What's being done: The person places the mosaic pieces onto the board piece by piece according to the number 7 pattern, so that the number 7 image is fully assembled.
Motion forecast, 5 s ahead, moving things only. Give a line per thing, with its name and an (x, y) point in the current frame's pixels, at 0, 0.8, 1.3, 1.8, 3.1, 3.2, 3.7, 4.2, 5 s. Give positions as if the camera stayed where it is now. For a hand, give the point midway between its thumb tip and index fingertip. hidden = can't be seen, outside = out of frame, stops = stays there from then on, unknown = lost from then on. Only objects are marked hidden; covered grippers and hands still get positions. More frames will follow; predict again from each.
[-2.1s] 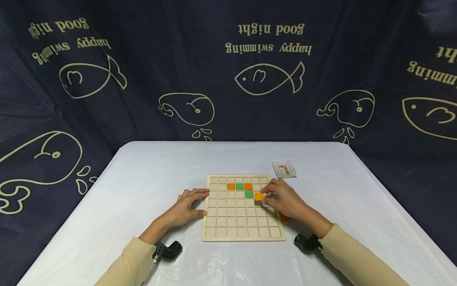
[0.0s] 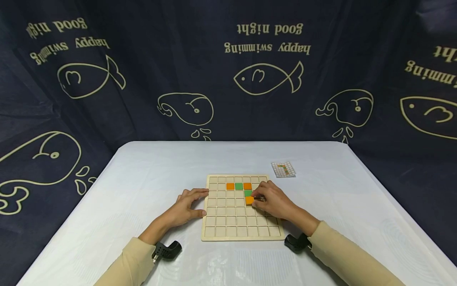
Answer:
right hand: (253, 202) (252, 204) (252, 204) (252, 204) (252, 201) (253, 201) (257, 199) (262, 198) (273, 200)

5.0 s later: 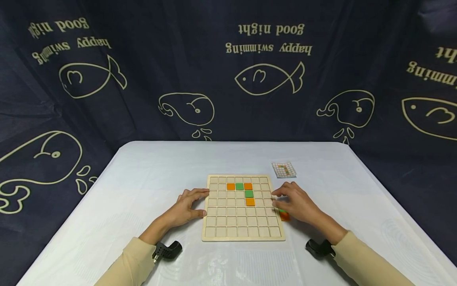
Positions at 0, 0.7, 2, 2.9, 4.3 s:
right hand: (274, 201) (279, 203) (283, 206) (287, 206) (287, 207)

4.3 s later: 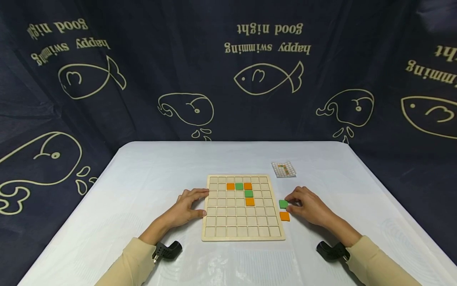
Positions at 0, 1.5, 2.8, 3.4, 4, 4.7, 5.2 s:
green square mosaic tile: (283, 204) (272, 202) (256, 205) (253, 207) stops
right hand: (287, 207) (276, 205) (259, 208) (256, 209) (255, 211) stops

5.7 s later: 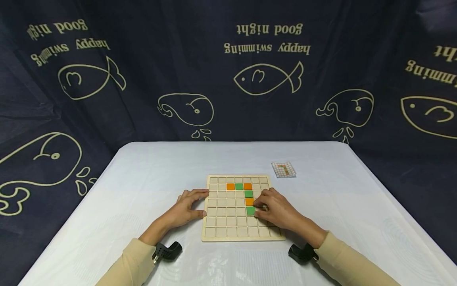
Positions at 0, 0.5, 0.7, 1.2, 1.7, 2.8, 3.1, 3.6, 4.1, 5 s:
right hand: (255, 212) (260, 209) (263, 208) (271, 207) (277, 209) (286, 218) stops

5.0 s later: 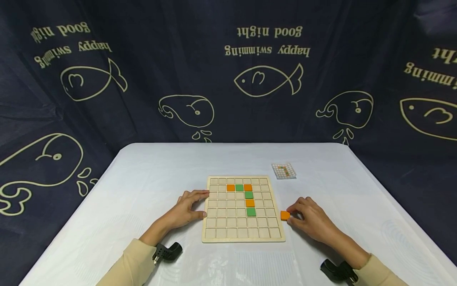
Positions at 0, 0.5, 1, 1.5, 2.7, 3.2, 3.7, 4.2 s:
orange square mosaic tile: (285, 215) (283, 213) (275, 212) (267, 214) (255, 219) (252, 220) stops
right hand: (289, 218) (286, 216) (279, 215) (271, 216) (259, 220) (255, 223) stops

